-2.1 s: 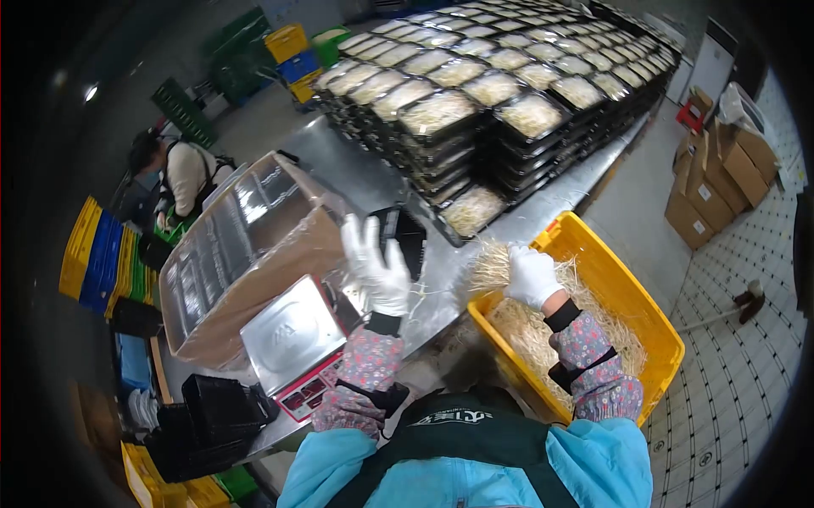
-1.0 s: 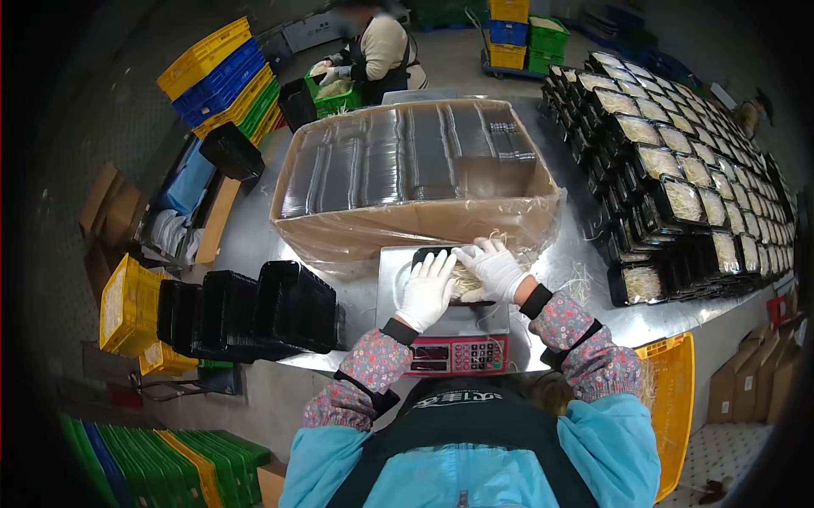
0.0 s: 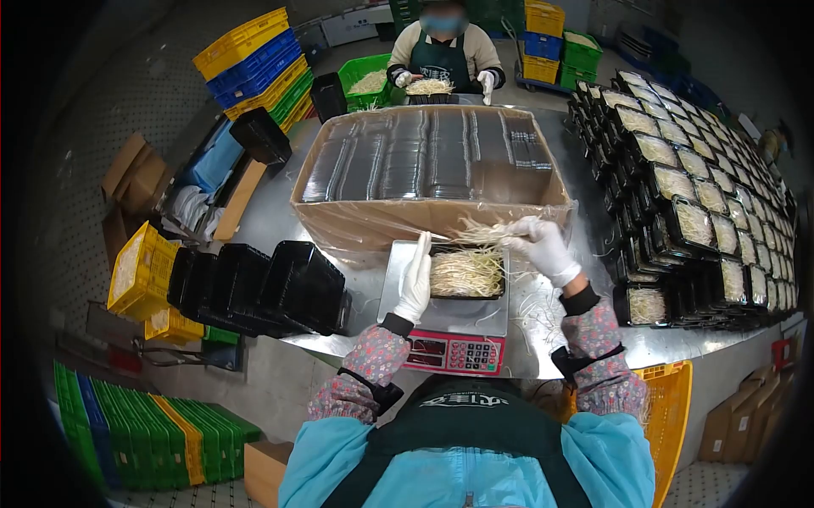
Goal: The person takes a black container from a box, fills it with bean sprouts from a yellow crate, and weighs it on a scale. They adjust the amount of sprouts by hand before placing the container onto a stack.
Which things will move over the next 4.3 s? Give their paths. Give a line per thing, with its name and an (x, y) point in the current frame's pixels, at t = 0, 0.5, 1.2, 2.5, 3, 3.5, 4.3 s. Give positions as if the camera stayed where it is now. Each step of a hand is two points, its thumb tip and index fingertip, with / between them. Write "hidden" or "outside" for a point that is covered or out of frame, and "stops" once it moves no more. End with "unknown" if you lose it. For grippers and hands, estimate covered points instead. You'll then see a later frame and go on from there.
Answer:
handful of bean sprouts: (464, 272) (464, 272) (473, 274) (467, 276) (460, 279) (456, 281) (448, 280)
small bunch of bean sprouts: hidden hidden hidden (527, 314) (527, 314) (524, 328) (508, 319)
left hand: (435, 262)/(434, 240) (411, 246)/(411, 224) (470, 281)/(472, 255) (470, 284)/(471, 255) (468, 286)/(466, 254) (468, 285)/(466, 253) (440, 272)/(440, 249)
right hand: (504, 245)/(503, 237) (515, 264)/(501, 232) (514, 264)/(516, 262) (565, 268)/(569, 255) (573, 262)/(590, 246) (546, 303)/(544, 278) (507, 321)/(506, 307)

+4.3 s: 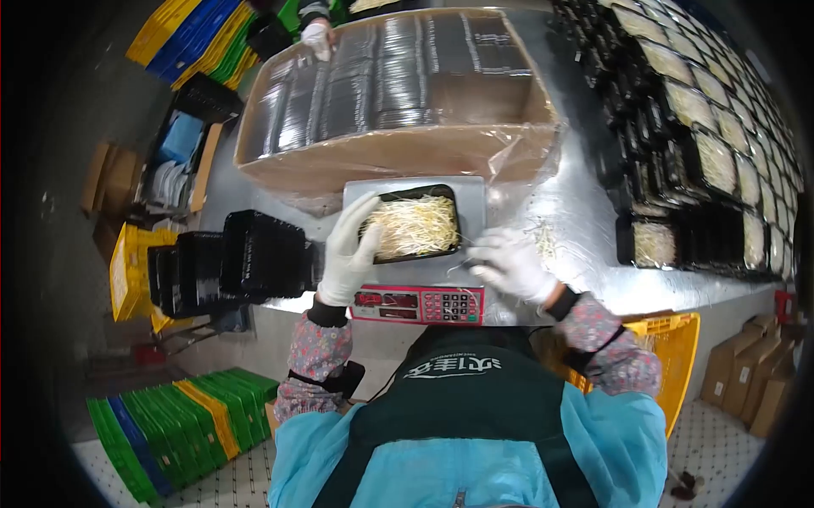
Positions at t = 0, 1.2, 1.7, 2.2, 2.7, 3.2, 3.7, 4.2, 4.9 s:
black plastic tray: (410, 225) (410, 225) (410, 225) (410, 225) (410, 225) (410, 225) (410, 225) (410, 225) (451, 216)
clear plastic lid: hidden hidden hidden hidden hidden hidden hidden (461, 94) (414, 124)
handful of bean sprouts: (412, 226) (412, 226) (412, 226) (412, 226) (412, 226) (408, 222) (399, 232) (399, 232) (444, 224)
small bunch of bean sprouts: (490, 260) (541, 247) (548, 247) (416, 208) hidden hidden hidden hidden hidden
left hand: (380, 231)/(377, 203) (298, 259)/(301, 243) (307, 264)/(310, 249) (321, 255)/(323, 237) (305, 255)/(296, 237) (406, 228)/(401, 203) (343, 221)/(351, 197) (366, 250)/(333, 218) (429, 269)/(406, 226)
right hand: (479, 276)/(478, 258) (544, 253)/(549, 242) (553, 259)/(556, 256) (418, 223)/(402, 204) (490, 204)/(489, 157) (413, 241)/(411, 200) (451, 110)/(462, 88) (480, 91)/(483, 89) (468, 148)/(462, 132)

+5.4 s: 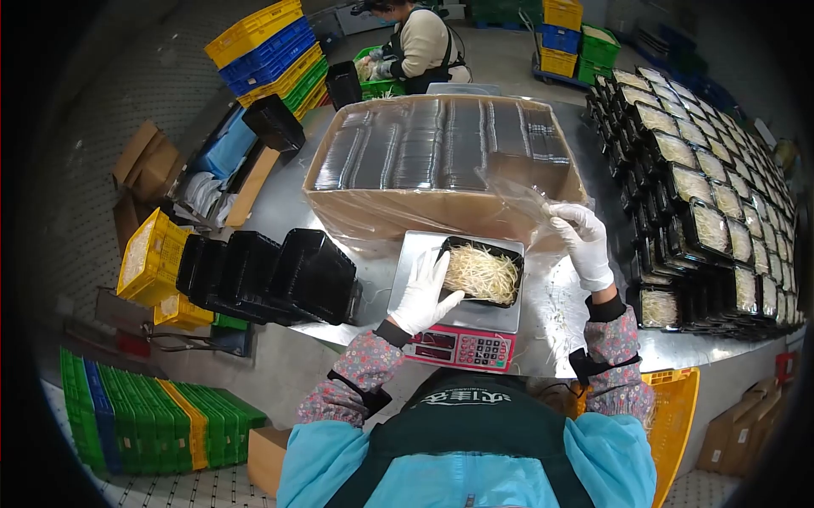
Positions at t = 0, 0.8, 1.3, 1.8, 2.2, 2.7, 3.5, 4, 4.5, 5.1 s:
black plastic tray: (481, 272) (482, 265) (480, 266) (483, 267) (483, 266) (481, 267) (491, 269) (604, 316) (670, 298) (671, 307)
clear plastic lid: (518, 197) (478, 262) (479, 263) (482, 267) (483, 266) (481, 267) (491, 269) (606, 315) (671, 297) (672, 306)
handful of bean sprouts: (481, 273) (470, 267) (471, 266) (483, 269) (483, 268) (481, 270) (491, 270) (603, 317) (670, 298) (671, 307)
left hand: (458, 292)/(443, 252) (411, 238)/(413, 225) (394, 240)/(400, 227) (429, 265)/(427, 243) (445, 283)/(438, 257) (444, 243)/(442, 238) (451, 285)/(450, 279) (552, 291)/(555, 275) (450, 249)/(444, 226) (310, 286)/(305, 285)
right hand: (553, 224)/(550, 211) (461, 290)/(466, 244) (469, 285)/(470, 238) (503, 252)/(509, 215) (519, 289)/(526, 258) (514, 252)/(517, 243) (518, 297)/(531, 299) (622, 317)/(625, 315) (673, 315)/(668, 320) (654, 319)/(650, 322)

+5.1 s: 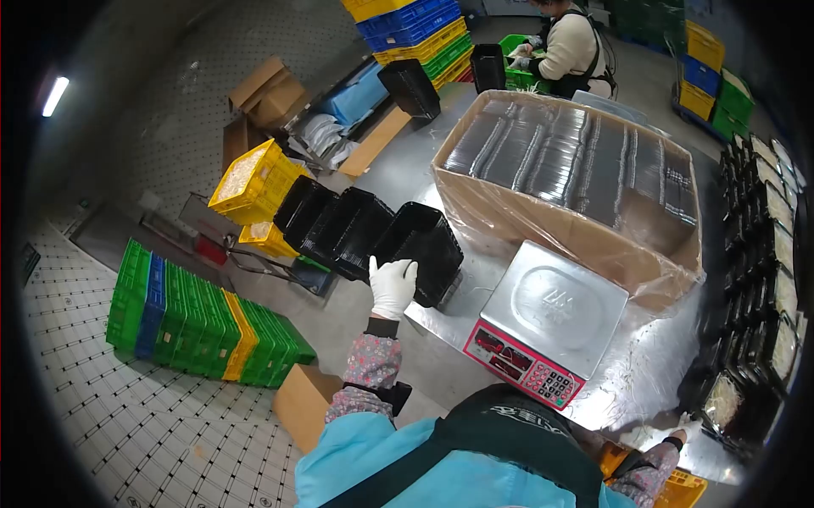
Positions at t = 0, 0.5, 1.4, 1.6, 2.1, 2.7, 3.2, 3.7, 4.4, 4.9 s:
black plastic tray: (420, 250) (578, 209) (657, 375) stops
left hand: (414, 266)/(409, 263) (561, 259)/(559, 245) (705, 385)/(707, 363) (715, 365)/(706, 354) (688, 408)/(697, 392) (704, 367)/(709, 353) (724, 316)/(719, 306) (718, 316)/(720, 311) (728, 289)/(729, 280) (729, 299)/(729, 291)
right hand: (703, 414)/(698, 415) (654, 417)/(665, 417) outside outside unknown

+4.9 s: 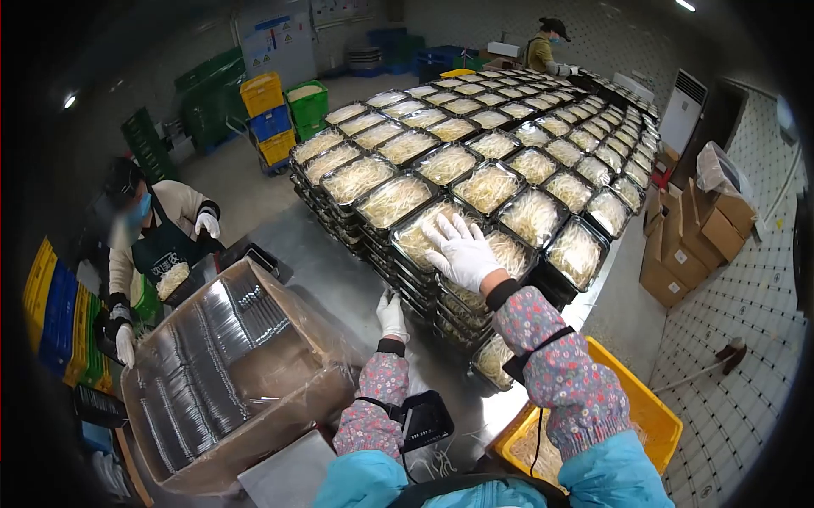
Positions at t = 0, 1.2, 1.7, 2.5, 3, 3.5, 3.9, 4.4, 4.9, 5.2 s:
handful of bean sprouts: hidden hidden hidden hidden (632, 416) (607, 417) (593, 428) (577, 432) (578, 437) (572, 445)
left hand: (395, 292)/(391, 285) (500, 393)/(495, 396) (550, 463)/(570, 430) (568, 460)/(574, 443) (586, 427)/(586, 414) (576, 431)/(596, 392) (579, 430)/(585, 414) (559, 425)/(566, 411) (561, 446)/(571, 425) (573, 449)/(577, 420)
right hand: (429, 255)/(427, 224) (655, 464)/(659, 454) (582, 472)/(596, 446) (601, 441)/(614, 424) (634, 432)/(638, 414) (608, 437)/(620, 406) (599, 443)/(605, 427) (597, 446)/(602, 435) (588, 442)/(594, 421) (576, 450)/(591, 427)

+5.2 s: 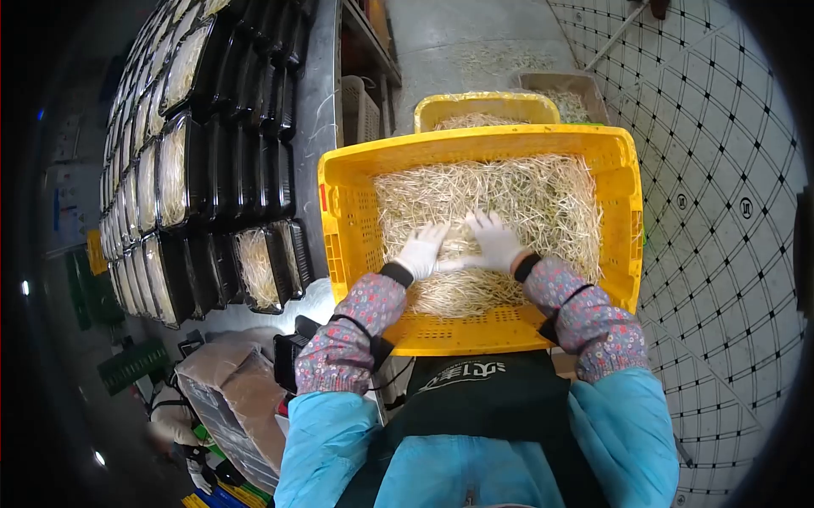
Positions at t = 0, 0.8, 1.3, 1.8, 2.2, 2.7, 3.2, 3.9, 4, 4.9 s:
black plastic tray: (290, 361) (290, 361) (290, 361) (291, 364) (305, 354) (307, 335) (306, 391) (311, 462) (309, 464) (304, 472)
handful of bean sprouts: (458, 260) (472, 265) (444, 257) (432, 258) (436, 251) (471, 248) (327, 370) (308, 473) (303, 475) (299, 472)
left hand: (459, 268)/(444, 222) (447, 289)/(443, 264) (426, 286)/(422, 251) (283, 372)/(268, 364) (293, 391)/(285, 394) (304, 377)/(305, 379) (282, 439)/(250, 453) (316, 483)/(302, 484) (312, 480)/(294, 483) (308, 472)/(293, 473)
right hand: (466, 265)/(472, 215) (511, 242)/(498, 230) (467, 247)/(461, 207) (443, 288)/(426, 227) (444, 269)/(434, 211) (463, 263)/(454, 216) (351, 380)/(329, 352) (320, 471)/(306, 473) (322, 470)/(305, 470) (268, 448)/(268, 442)

